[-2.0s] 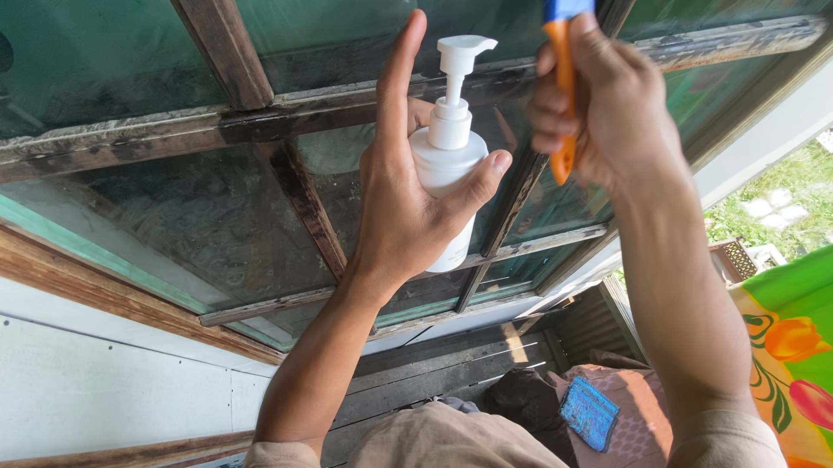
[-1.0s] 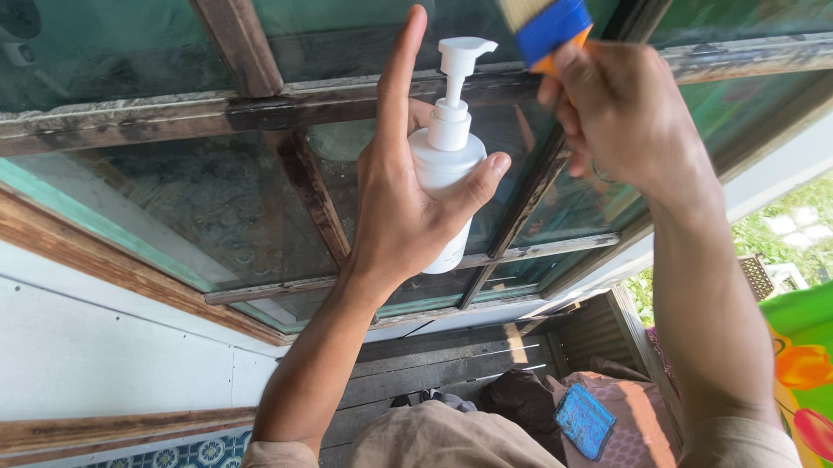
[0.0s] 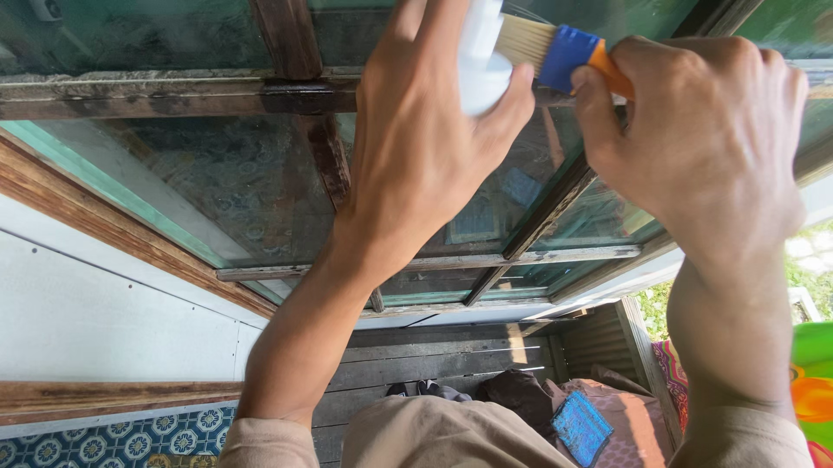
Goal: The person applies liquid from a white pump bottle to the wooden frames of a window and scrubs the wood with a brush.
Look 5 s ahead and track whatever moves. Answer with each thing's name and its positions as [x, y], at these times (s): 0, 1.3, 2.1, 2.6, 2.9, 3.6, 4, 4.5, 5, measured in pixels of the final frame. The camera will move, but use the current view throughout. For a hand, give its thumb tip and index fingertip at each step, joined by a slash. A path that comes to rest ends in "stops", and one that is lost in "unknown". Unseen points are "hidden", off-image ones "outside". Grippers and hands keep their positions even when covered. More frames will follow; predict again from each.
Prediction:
white pump bottle: [476, 81] [373, 163] [353, 167] [276, 168] [239, 168] [216, 165] [208, 170] [208, 175] [214, 171]
orange and blue paintbrush: [596, 65] outside outside outside outside [407, 16] [423, 33] [323, 21] [296, 22]
left hand: [522, 75]/outside [427, 147]/[336, 63] [412, 145]/[304, 58] [339, 140]/[208, 51] [309, 146]/[175, 51] [291, 160]/[169, 45] [280, 169]/[167, 53] [274, 173]/[170, 56] [284, 170]/[172, 57]
right hand: [597, 71]/[635, 96] [616, 10]/[610, 50] outside/[485, 52] outside/[368, 51] outside/[333, 44] outside/[424, 66] [419, 15]/[411, 95] [322, 1]/[335, 83] [303, 0]/[317, 78]

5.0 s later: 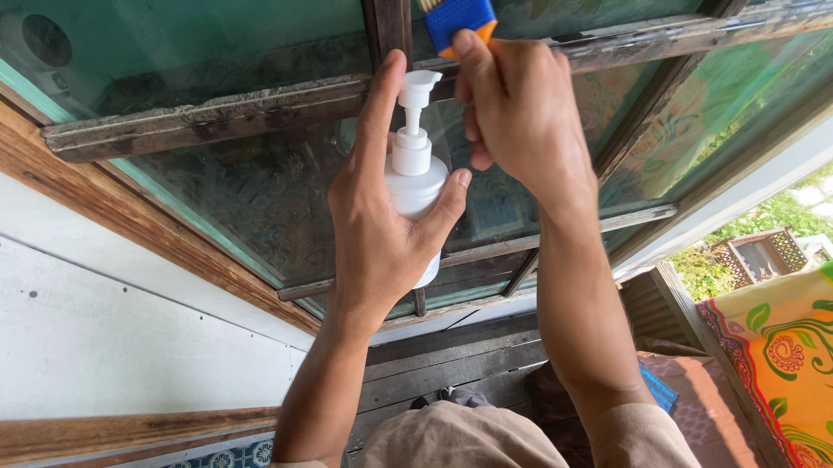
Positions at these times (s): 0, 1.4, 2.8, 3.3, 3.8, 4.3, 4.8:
white pump bottle: [414, 185] [423, 182] [363, 184] [344, 110] [360, 47] [330, 127] [346, 130]
orange and blue paintbrush: [469, 36] [549, 64] [513, 30] [441, 21] [434, 12] [398, 59] [390, 89]
left hand: [467, 175]/[393, 84] [471, 172]/[392, 84] [419, 169]/[317, 96] [404, 84]/[310, 22] [412, 24]/outside [376, 98]/outside [391, 102]/outside
right hand: [486, 14]/[477, 86] [564, 70]/[516, 91] [542, 37]/[560, 30] [467, 47]/[470, 62] [420, 34]/[413, 81] [410, 49]/[388, 81] [393, 91]/[368, 105]

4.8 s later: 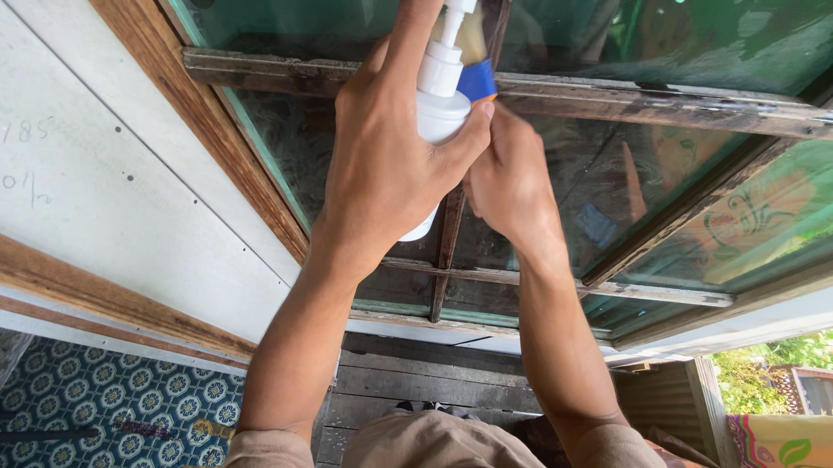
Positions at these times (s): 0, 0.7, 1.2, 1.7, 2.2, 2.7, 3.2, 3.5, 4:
white pump bottle: [436, 117] [416, 139] [359, 178] [291, 147] [322, 73] [203, 85] [139, 102] [119, 104] [130, 112]
orange and blue paintbrush: [482, 99] [496, 116] [479, 136] [424, 139] [368, 142] [323, 55] [291, 21] [299, 32] [299, 90]
left hand: [482, 108]/outside [457, 133]/[414, 22] [381, 155]/[295, 53] [343, 139]/[241, 27] [365, 74]/[315, 9] [262, 80]/outside [207, 104]/outside [189, 117]/[48, 2] [197, 125]/[72, 9]
right hand: [484, 100]/[457, 106] [493, 117]/[470, 137] [463, 147]/[437, 144] [416, 148]/[390, 146] [367, 110]/[351, 134] [327, 65]/[300, 70] [296, 24]/[265, 30] [312, 41]/[276, 41] [306, 99]/[277, 97]

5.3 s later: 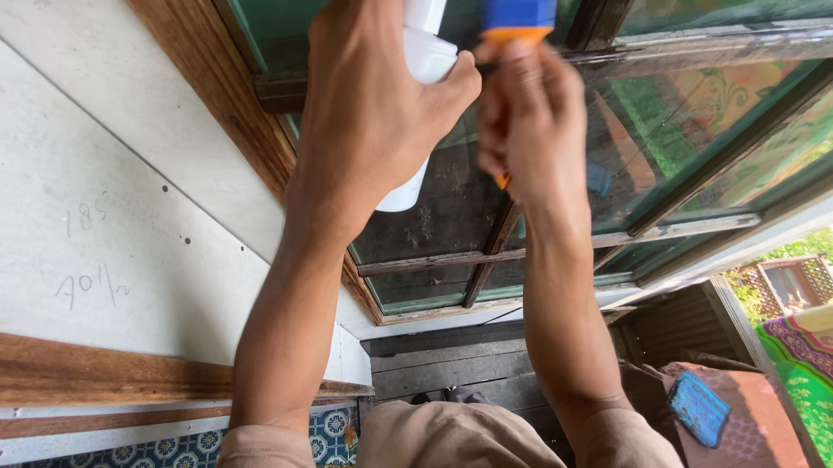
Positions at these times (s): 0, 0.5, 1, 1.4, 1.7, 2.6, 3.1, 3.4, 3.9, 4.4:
white pump bottle: [420, 65] [390, 86] [378, 95] [365, 97] [337, 94] [371, 107] [434, 100] [429, 103] [411, 113] [327, 138]
orange and blue paintbrush: [515, 35] [485, 21] outside outside outside [512, 22] [569, 11] [534, 20] [578, 3] outside
left hand: [472, 57]/outside [447, 64]/[391, 5] [431, 83]/outside [414, 78]/outside [386, 73]/outside [411, 89]/outside [475, 97]/outside [472, 95]/outside [452, 97]/outside [368, 115]/[269, 36]
right hand: [504, 51]/[472, 90] [488, 30]/[449, 58] outside/[456, 27] outside/[446, 27] [423, 4]/[391, 34] [507, 24]/[488, 68] [562, 32]/[603, 51] [535, 39]/[566, 46] [567, 16]/[603, 40] outside/[471, 28]

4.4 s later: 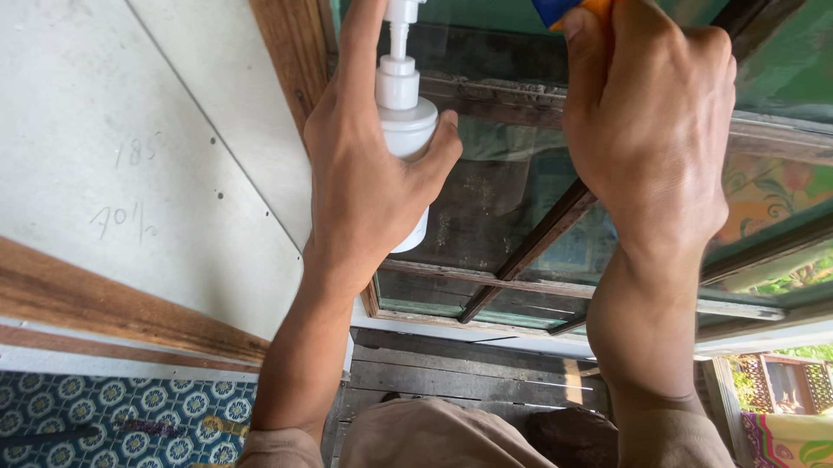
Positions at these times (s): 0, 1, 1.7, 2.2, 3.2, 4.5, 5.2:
white pump bottle: [404, 130] [295, 200] [290, 216] [231, 176] [199, 173] [166, 140] [135, 129]
orange and blue paintbrush: [583, 13] hidden hidden [321, 109] [290, 139] [236, 93] [215, 51]
left hand: [447, 116]/[383, 16] [345, 180]/[233, 104] [338, 187]/[214, 115] [278, 147]/[199, 109] [253, 149]/[106, 54] [218, 107]/[94, 21] [187, 86]/[79, 35]
right hand: [556, 18]/[579, 56] [434, 38]/[424, 80] [350, 20]/[367, 60] [326, 116]/[333, 136] [291, 152]/[295, 166] [232, 107]/[227, 103] [219, 48]/[237, 82]

